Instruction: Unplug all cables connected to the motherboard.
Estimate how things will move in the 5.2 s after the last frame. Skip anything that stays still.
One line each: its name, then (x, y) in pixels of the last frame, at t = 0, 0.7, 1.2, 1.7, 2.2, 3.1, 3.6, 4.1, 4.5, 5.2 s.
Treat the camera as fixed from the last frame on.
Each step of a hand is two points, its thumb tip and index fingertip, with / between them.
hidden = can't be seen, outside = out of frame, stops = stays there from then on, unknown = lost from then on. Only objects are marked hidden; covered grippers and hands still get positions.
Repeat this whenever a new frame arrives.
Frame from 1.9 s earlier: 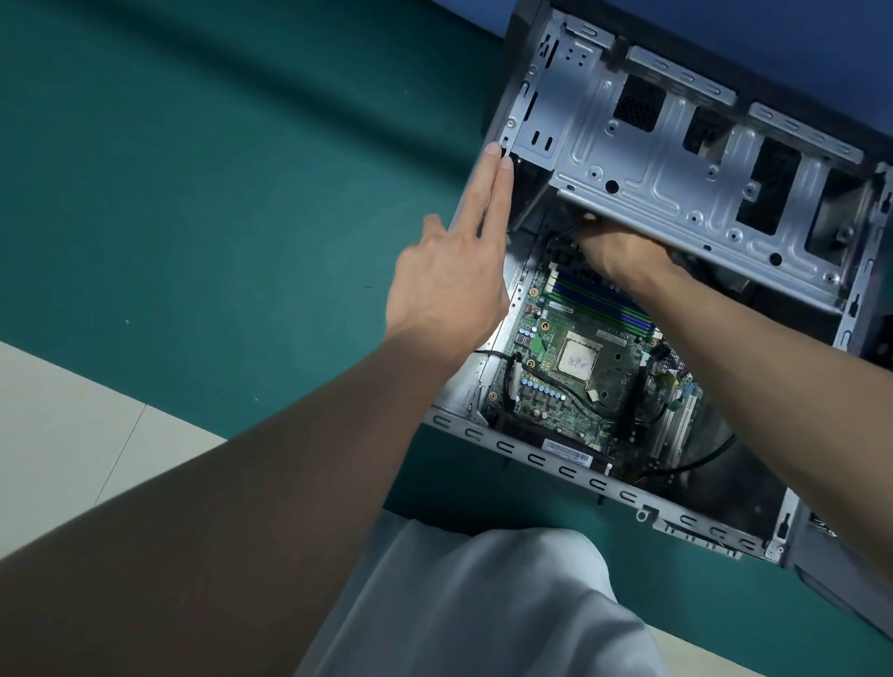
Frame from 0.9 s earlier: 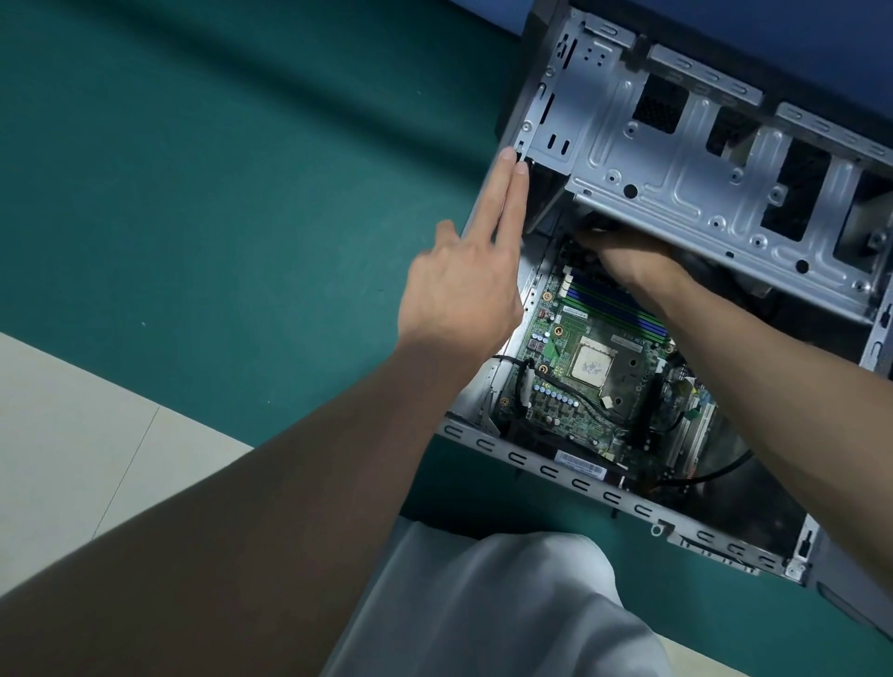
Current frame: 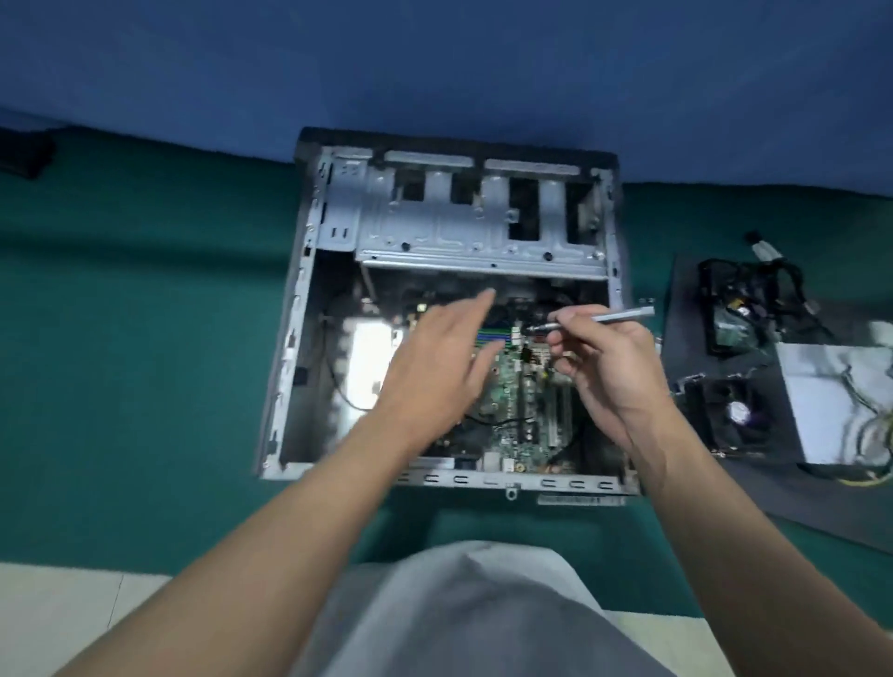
slim silver screwdriver: (597, 318) (740, 360) (670, 364) (634, 349) (729, 261) hidden hidden hidden hidden hidden
left hand: (498, 345)/(487, 293) (673, 377)/(673, 375) (660, 380)/(653, 373) (656, 386)/(649, 382) (535, 398)/(512, 355) (343, 323)/(314, 262) (340, 325)/(319, 275) (337, 328)/(321, 287) stops
right hand: (556, 319)/(552, 319) (743, 333)/(721, 333) (671, 341)/(661, 338) (628, 329)/(610, 322) (726, 222)/(684, 256) (545, 307)/(540, 318) (546, 296)/(542, 301) (542, 294)/(540, 306) (536, 298)/(548, 315) (531, 290)/(540, 289)

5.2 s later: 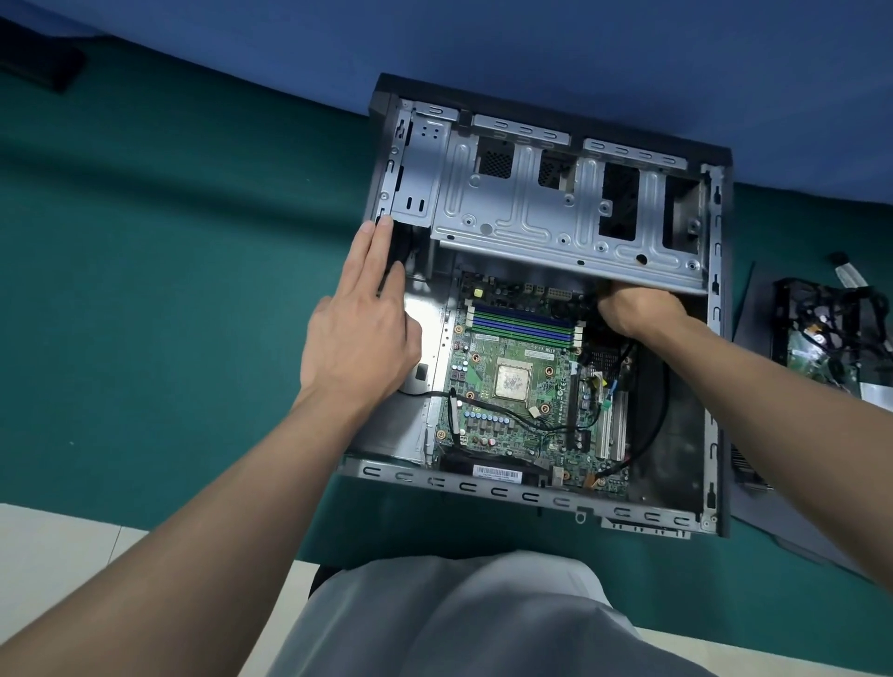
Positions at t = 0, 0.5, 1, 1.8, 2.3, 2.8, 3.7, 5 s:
left hand: (402, 308)/(389, 266) (400, 310)/(388, 270) (402, 309)/(387, 271) (403, 307)/(386, 272) (402, 307)/(388, 273) (404, 307)/(387, 274) (404, 309)/(387, 275) (646, 391)/(641, 351)
right hand: (604, 289)/(609, 288) (614, 284)/(616, 292) (600, 279)/(612, 284) (611, 284)/(622, 298) (606, 279)/(622, 291) (610, 284)/(617, 289) (609, 284)/(622, 295) (701, 381)/(727, 357)

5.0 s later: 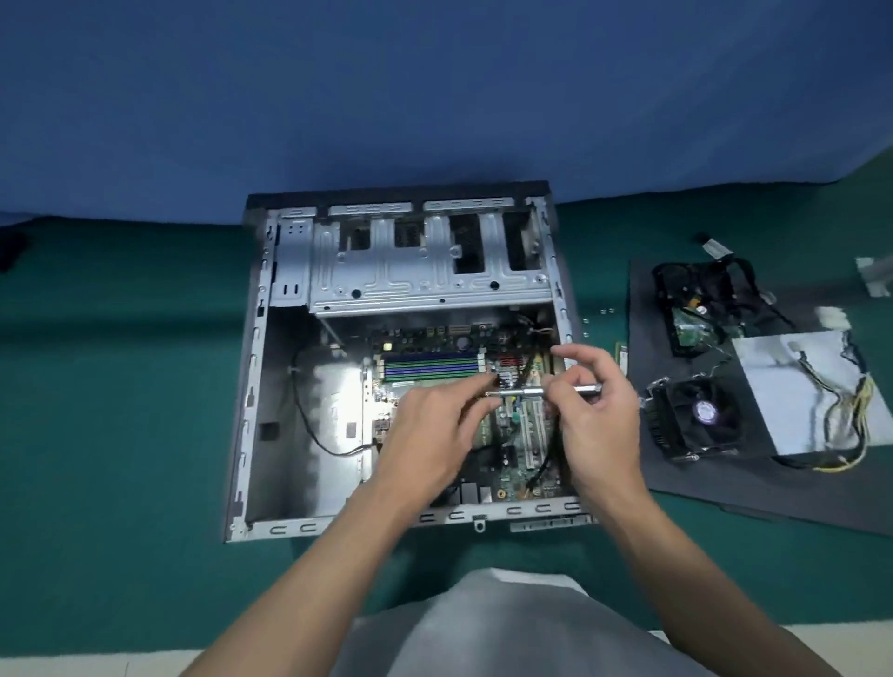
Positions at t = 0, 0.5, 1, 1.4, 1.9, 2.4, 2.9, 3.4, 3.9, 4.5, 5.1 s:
slim silver screwdriver: (544, 391) (647, 370) (602, 355) (587, 349) (567, 299) (383, 355) (368, 362) (363, 359) hidden hidden hidden
left hand: (498, 396)/(492, 362) (628, 397)/(625, 382) (626, 393)/(616, 352) (576, 423)/(556, 369) (354, 418)/(325, 393) (293, 417)/(234, 370) (303, 418)/(247, 366) stops
right hand: (544, 376)/(551, 350) (653, 363)/(633, 366) (607, 359)/(582, 354) (589, 351)/(579, 352) (538, 291)/(541, 294) (377, 360)/(383, 365) (369, 365)/(375, 369) (388, 352)/(383, 361) (375, 355)/(378, 369) (353, 361)/(388, 364) (376, 354)/(378, 354)

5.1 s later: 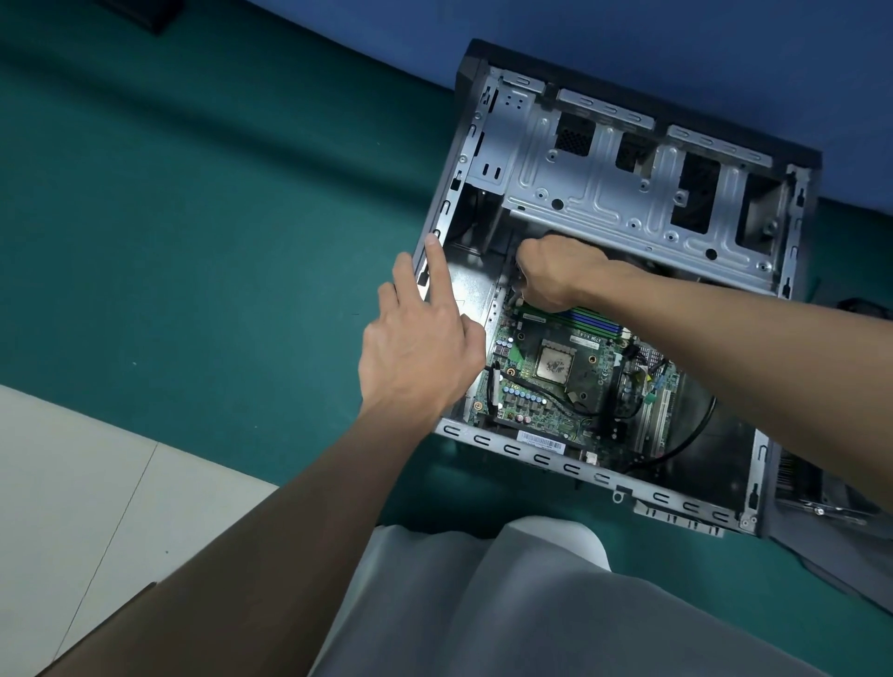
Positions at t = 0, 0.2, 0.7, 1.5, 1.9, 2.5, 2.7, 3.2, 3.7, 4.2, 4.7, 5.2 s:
slim silver screwdriver: hidden hidden hidden hidden hidden hidden hidden hidden hidden (534, 292) (725, 342) (856, 381)
left hand: (462, 317)/(422, 239) (462, 318)/(422, 240) (460, 317)/(422, 240) (460, 317)/(422, 240) (460, 317)/(422, 240) (460, 317)/(422, 240) (459, 317)/(421, 241) (459, 317)/(421, 239) (460, 317)/(422, 239) (461, 318)/(426, 238) (661, 358)/(633, 306) (790, 379)/(806, 375)
right hand: (531, 278)/(539, 279) (503, 277)/(536, 282) (514, 266)/(542, 281) (526, 271)/(540, 279) (534, 276)/(536, 281) (499, 269)/(538, 284) (528, 285)/(521, 286) (502, 268)/(536, 282) (530, 280)/(531, 285) (534, 281)/(536, 287) (709, 327)/(714, 341) (881, 388)/(849, 390)

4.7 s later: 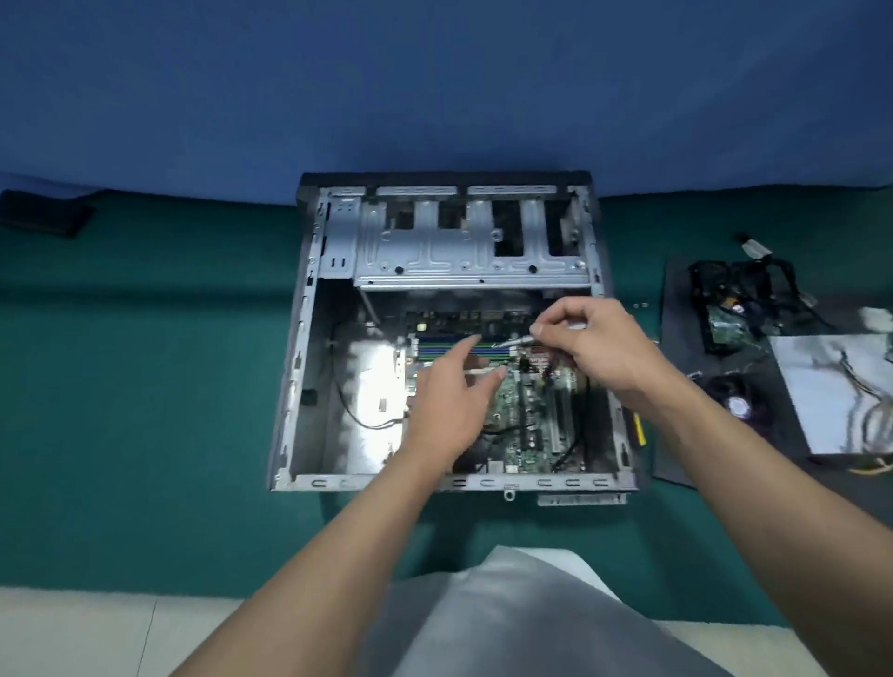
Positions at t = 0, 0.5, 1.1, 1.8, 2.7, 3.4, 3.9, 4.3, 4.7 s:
slim silver screwdriver: (541, 335) (659, 331) (666, 361) (656, 284) (522, 347) (526, 345) (515, 353) stops
left hand: (505, 364)/(478, 329) (612, 347)/(622, 339) (670, 383)/(661, 343) (530, 393)/(504, 359) (336, 376)/(315, 330) (332, 377)/(316, 334) (330, 379)/(318, 338) stops
right hand: (527, 327)/(532, 338) (678, 331)/(659, 340) (664, 355)/(656, 367) (664, 295)/(657, 312) (535, 339)/(533, 343) (539, 340)/(537, 344) (521, 334)/(529, 339) (527, 332)/(531, 345) (520, 335)/(532, 338)

